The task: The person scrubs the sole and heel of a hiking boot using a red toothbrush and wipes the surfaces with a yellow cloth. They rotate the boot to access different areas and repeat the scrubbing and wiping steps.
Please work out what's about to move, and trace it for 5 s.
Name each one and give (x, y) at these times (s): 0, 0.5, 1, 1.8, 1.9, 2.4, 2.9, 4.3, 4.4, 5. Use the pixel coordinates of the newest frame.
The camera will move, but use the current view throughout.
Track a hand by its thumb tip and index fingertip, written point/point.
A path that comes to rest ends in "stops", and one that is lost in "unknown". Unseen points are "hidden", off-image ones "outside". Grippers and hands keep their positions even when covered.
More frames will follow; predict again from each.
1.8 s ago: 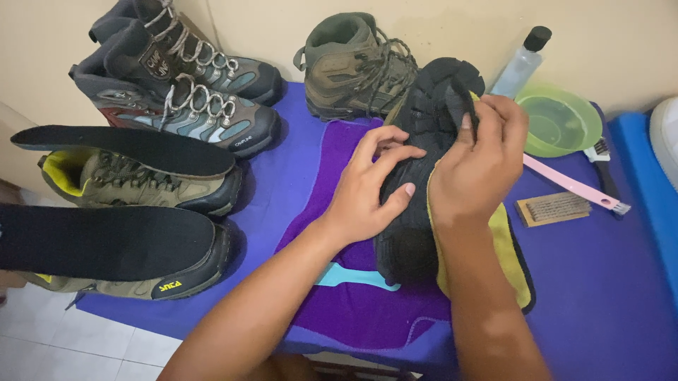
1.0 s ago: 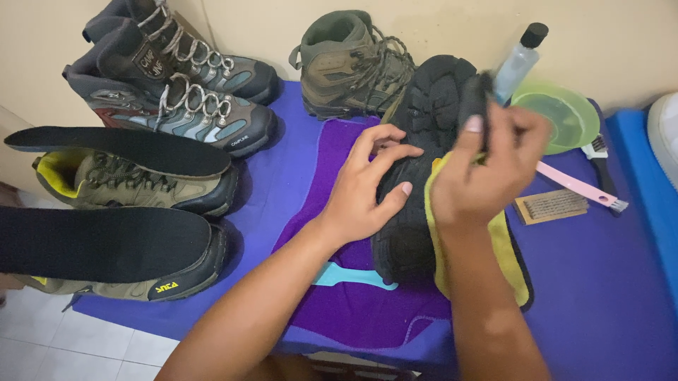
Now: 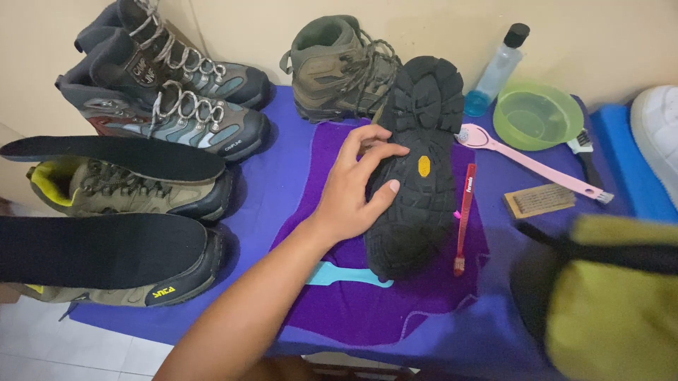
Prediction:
yellow and grey cloth: (522, 269) (542, 300) (510, 283) stops
red toothbrush: (465, 217) (465, 217) (465, 217) (465, 217) (465, 217) (465, 216) (527, 185) (467, 114) (468, 113) (492, 113)
left hand: (395, 179)/(406, 150) (396, 180)/(403, 152) (393, 180)/(387, 136) (402, 183)/(375, 123) (401, 182)/(374, 122) (397, 179)/(374, 124) (398, 184)/(378, 126) (392, 169)/(392, 117) stops

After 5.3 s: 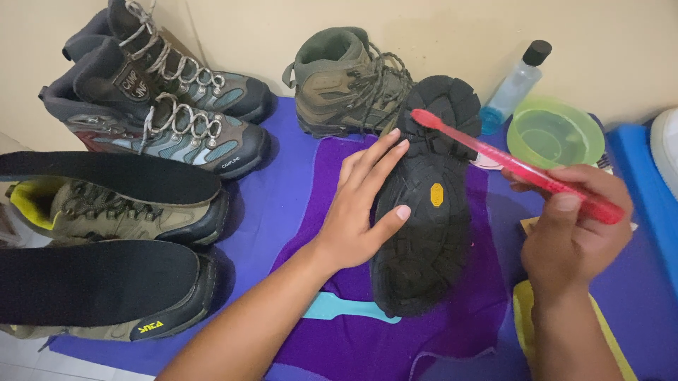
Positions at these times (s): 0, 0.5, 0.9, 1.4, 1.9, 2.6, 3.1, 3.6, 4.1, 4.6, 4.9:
red toothbrush: (516, 165) (516, 163) (518, 163) (529, 162) (545, 153) (591, 136) (577, 134) (497, 142) (515, 139) (526, 140) (484, 144)
right hand: (567, 195)/(564, 176) (566, 194)/(562, 172) (567, 195)/(561, 172) (581, 200)/(572, 172) (611, 188)/(601, 164) (670, 161)/(628, 156) (641, 157)/(616, 154) (522, 180)/(517, 155) (531, 176)/(531, 155) (537, 176)/(541, 156) (495, 189)/(499, 161)

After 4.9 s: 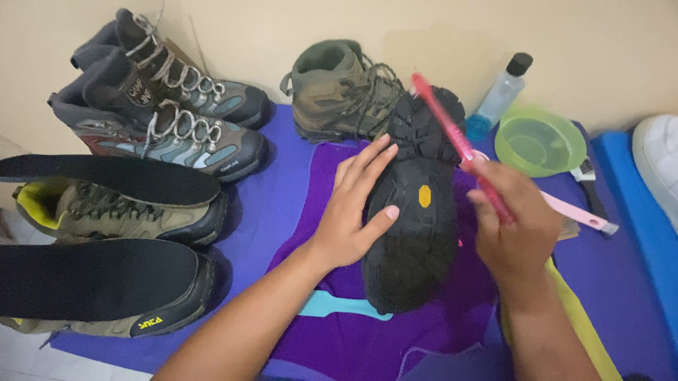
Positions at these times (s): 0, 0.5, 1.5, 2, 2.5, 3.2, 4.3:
red toothbrush: (463, 148) (493, 147) (501, 149) (497, 150) (484, 150) (485, 146) (482, 145)
right hand: (477, 190)/(480, 165) (512, 181)/(510, 159) (518, 181)/(516, 160) (516, 189)/(508, 161) (512, 182)/(507, 157) (519, 177)/(511, 153) (518, 175)/(510, 151)

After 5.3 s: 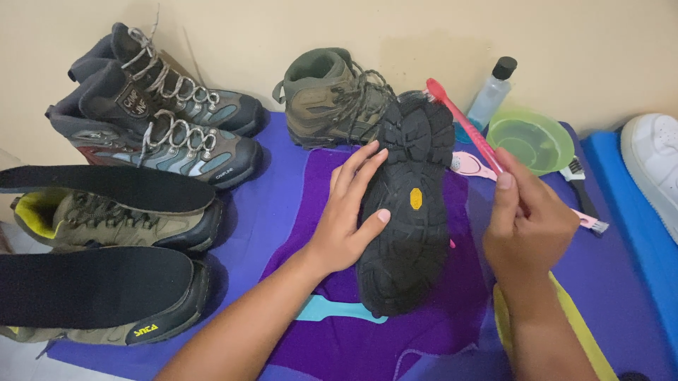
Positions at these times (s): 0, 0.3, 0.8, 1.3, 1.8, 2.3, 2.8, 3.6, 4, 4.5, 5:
olive and brown hiking boot with black sole: (406, 202) (406, 202) (407, 202) (407, 205) (406, 203) (405, 203) (406, 197) (396, 164) (396, 178) (389, 164) (395, 159)
red toothbrush: (482, 146) (481, 146) (547, 127) (484, 188) (458, 204) (465, 216) stops
left hand: (386, 210)/(385, 155) (386, 209)/(384, 154) (386, 210)/(383, 155) (386, 210)/(383, 156) (386, 210)/(382, 155) (389, 212)/(361, 148) (390, 220)/(368, 154) (298, 161)/(360, 157) (292, 158)/(354, 155) (301, 154)/(342, 147) (326, 168)/(359, 162)
right hand: (505, 178)/(497, 155) (504, 178)/(496, 155) (556, 161)/(559, 136) (509, 202)/(495, 185) (477, 224)/(480, 214) (439, 212)/(439, 242) (405, 256)/(432, 218) (452, 236)/(463, 176) (466, 224)/(494, 171) (477, 173)/(510, 146) (478, 174)/(504, 146)

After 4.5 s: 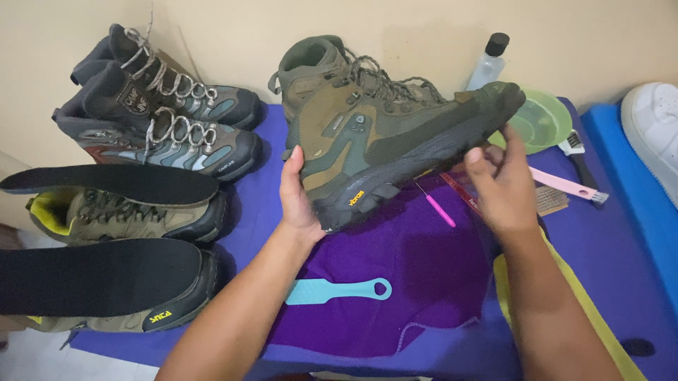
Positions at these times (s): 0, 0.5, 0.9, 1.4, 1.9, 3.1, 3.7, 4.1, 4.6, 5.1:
olive and brown hiking boot with black sole: (383, 146) (389, 141) (389, 142) (363, 116) (376, 129) (384, 140) (392, 147) (387, 146) (391, 147) (386, 144)
yellow and grey cloth: (567, 291) (567, 291) (567, 291) (567, 291) (534, 314) (445, 319) (436, 329) (435, 328) (439, 328) (441, 322)
left hand: (296, 141)/(336, 133) (321, 154)/(354, 147) (331, 158)/(354, 144) (344, 165)/(322, 127) (357, 183)/(336, 143) (327, 176)/(352, 148) (344, 183)/(364, 158) (349, 185)/(357, 160) (349, 184)/(360, 159) (342, 181)/(357, 158)
right hand: (470, 150)/(503, 122) (472, 152)/(498, 123) (474, 149)/(487, 133) (501, 147)/(501, 148) (511, 258)/(539, 258) (438, 252)/(436, 240) (402, 259)/(414, 250) (407, 248)/(410, 252) (417, 262)/(428, 256) (430, 251)/(429, 246)

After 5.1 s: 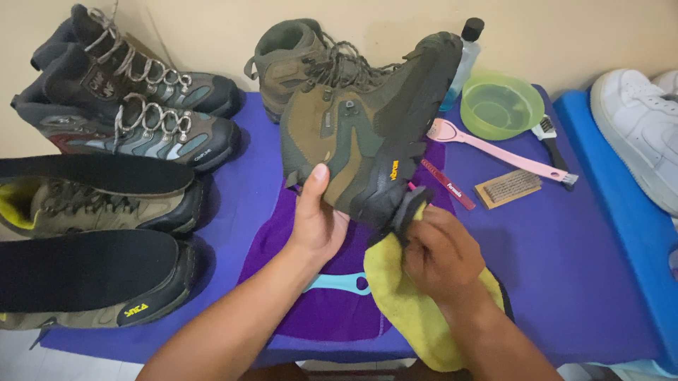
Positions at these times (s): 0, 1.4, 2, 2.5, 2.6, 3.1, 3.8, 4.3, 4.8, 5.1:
olive and brown hiking boot with black sole: (366, 129) (356, 126) (349, 136) (347, 126) (351, 121) (391, 111) (411, 94) (423, 85) (408, 90) (421, 93)
yellow and grey cloth: (420, 300) (505, 280) (579, 301) (573, 317) stops
left hand: (322, 167)/(337, 144) (316, 167)/(307, 130) (307, 163)/(299, 133) (337, 172)/(313, 149) (337, 170)/(304, 137) (402, 216)/(351, 125) (395, 198)/(363, 131) (374, 169)/(370, 151) (356, 135)/(423, 152) (364, 141)/(421, 149)
right hand: (410, 233)/(409, 229) (608, 233)/(604, 244) (571, 273)/(552, 245) (402, 145)/(377, 132) (389, 149)/(371, 132) (442, 132)/(383, 124) (449, 124)/(402, 112) (450, 111)/(410, 108) (446, 105)/(410, 118) (454, 112)/(429, 141)

